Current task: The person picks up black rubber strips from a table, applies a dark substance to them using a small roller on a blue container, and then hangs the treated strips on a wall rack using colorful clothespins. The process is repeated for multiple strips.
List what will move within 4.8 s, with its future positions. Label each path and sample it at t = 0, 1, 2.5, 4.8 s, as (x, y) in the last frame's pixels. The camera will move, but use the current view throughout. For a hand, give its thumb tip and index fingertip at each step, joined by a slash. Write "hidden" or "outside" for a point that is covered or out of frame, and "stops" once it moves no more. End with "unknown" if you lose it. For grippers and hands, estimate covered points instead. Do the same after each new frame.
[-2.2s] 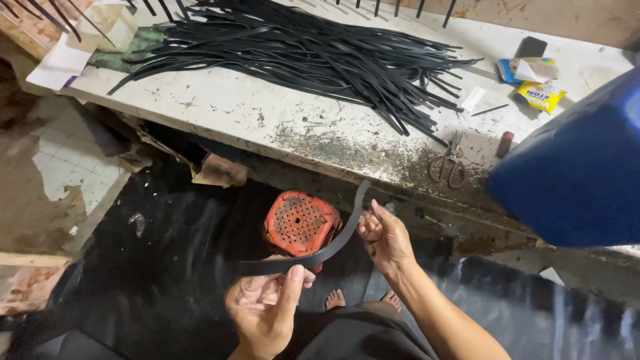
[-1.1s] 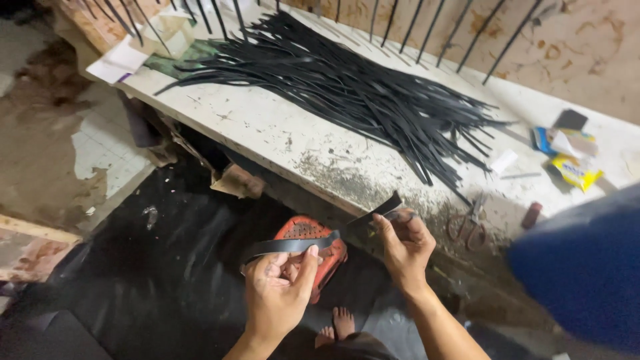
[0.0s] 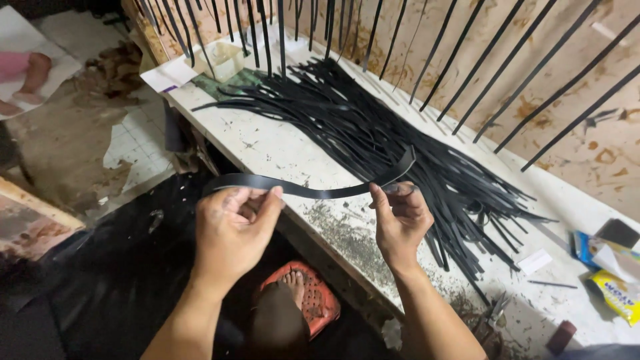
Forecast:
black rubber strip: (315, 193) outside hidden outside
left hand: (279, 191)/(275, 200) outside unknown
right hand: (375, 186)/(387, 192) outside unknown

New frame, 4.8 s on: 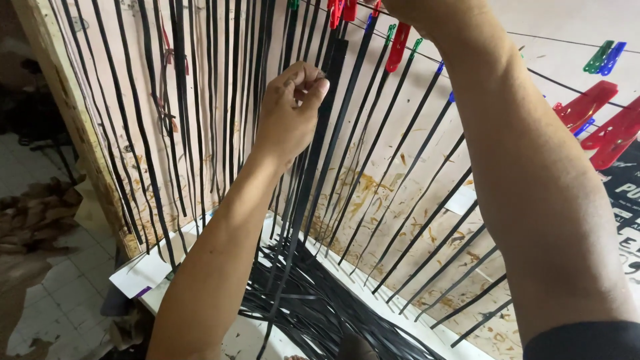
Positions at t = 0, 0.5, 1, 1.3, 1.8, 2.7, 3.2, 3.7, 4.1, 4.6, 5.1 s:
black rubber strip: (310, 180) (314, 182) (309, 189) (299, 182) (260, 166) (226, 141) (225, 129) (220, 111) (233, 144) stops
large red clothespin: hidden hidden hidden (342, 17) (281, 6) outside hidden hidden hidden hidden hidden
left hand: (323, 84)/(320, 97) (328, 76)/(330, 82) (329, 71)/(329, 79) (316, 73)/(325, 64) (254, 100)/(270, 101) (210, 109)/(222, 108) (212, 112)/(224, 108) (217, 128)/(205, 104) (255, 189)/(241, 151) (350, 288)/(351, 261) (389, 354)/(389, 332)

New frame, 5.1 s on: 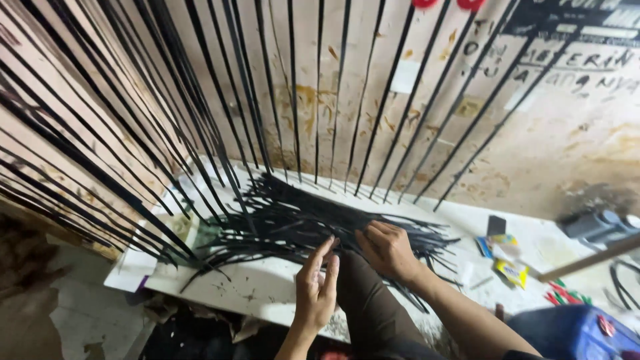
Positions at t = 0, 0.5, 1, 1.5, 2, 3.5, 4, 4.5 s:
black rubber strip: hidden hidden hidden hidden hidden (366, 275) (365, 273) (439, 292)
left hand: (335, 259)/(334, 239) (343, 271)/(344, 256) (345, 284)/(348, 276) (378, 330)/(383, 321) outside (423, 328)/(423, 330) (417, 305)/(416, 307) (430, 293)/(432, 282)
right hand: (358, 232)/(374, 247) (369, 258)/(373, 264) (366, 308)/(365, 298) (382, 336)/(380, 318) (416, 355)/(420, 359) (389, 282)/(394, 281) (377, 269)/(379, 267) (440, 296)/(443, 290)

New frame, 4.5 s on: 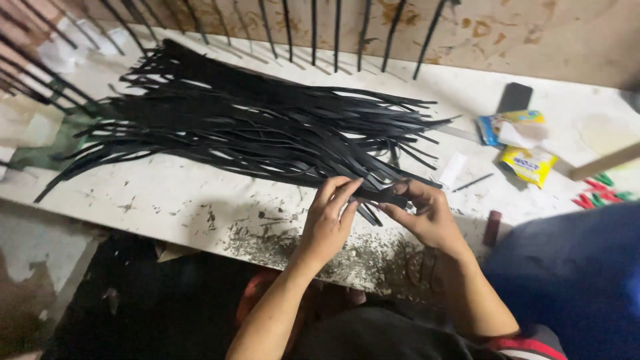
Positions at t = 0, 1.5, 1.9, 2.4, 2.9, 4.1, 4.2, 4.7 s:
black rubber strip: (368, 197) (450, 230) (474, 241) (485, 271) (543, 266) outside outside hidden
left hand: (356, 200)/(361, 179) (428, 200)/(430, 191) (438, 214)/(436, 197) (497, 288)/(499, 268) (490, 242)/(498, 228) outside outside outside
right hand: (379, 208)/(388, 195) (464, 267)/(466, 274) (484, 272)/(494, 264) (502, 295)/(506, 296) (576, 351)/(590, 336) outside outside outside

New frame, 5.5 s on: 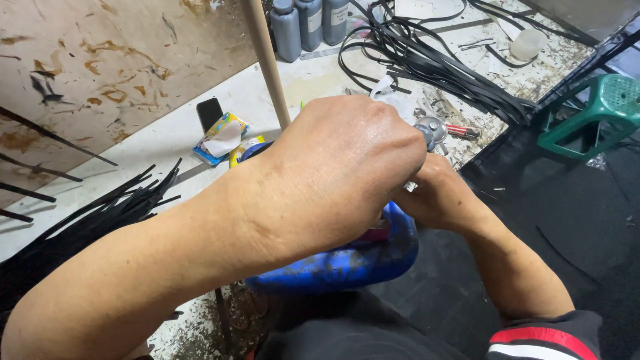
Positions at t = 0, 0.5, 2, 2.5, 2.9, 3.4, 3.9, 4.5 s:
black rubber strip: hidden (350, 187) (347, 192) (354, 189) (365, 189) stops
left hand: (370, 202)/(378, 178) (329, 190)/(314, 189) (323, 196)/(328, 193) (334, 193)/(338, 191) (353, 193)/(354, 192) (349, 194)/(350, 198) stops
right hand: (388, 179)/(402, 183) (366, 190)/(370, 184) (394, 189)/(397, 192) (401, 187)/(405, 186) (375, 186)/(383, 189) (380, 188)/(385, 190) (390, 191)/(396, 192) (376, 190)/(382, 191)

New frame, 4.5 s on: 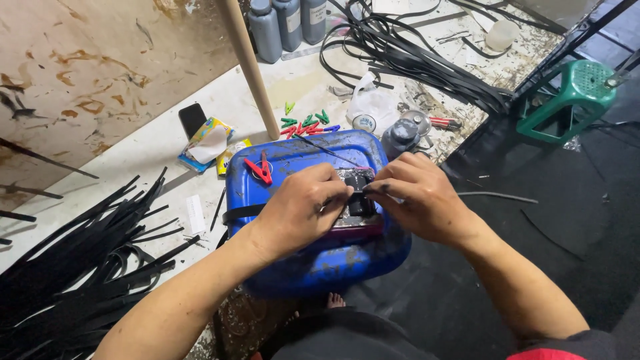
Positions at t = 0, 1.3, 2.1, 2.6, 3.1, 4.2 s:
right hand: (370, 191)/(376, 192) (376, 194)/(380, 194) (375, 195)/(382, 196) (384, 198)/(392, 200) (386, 200)/(393, 200) (389, 201)/(397, 201)

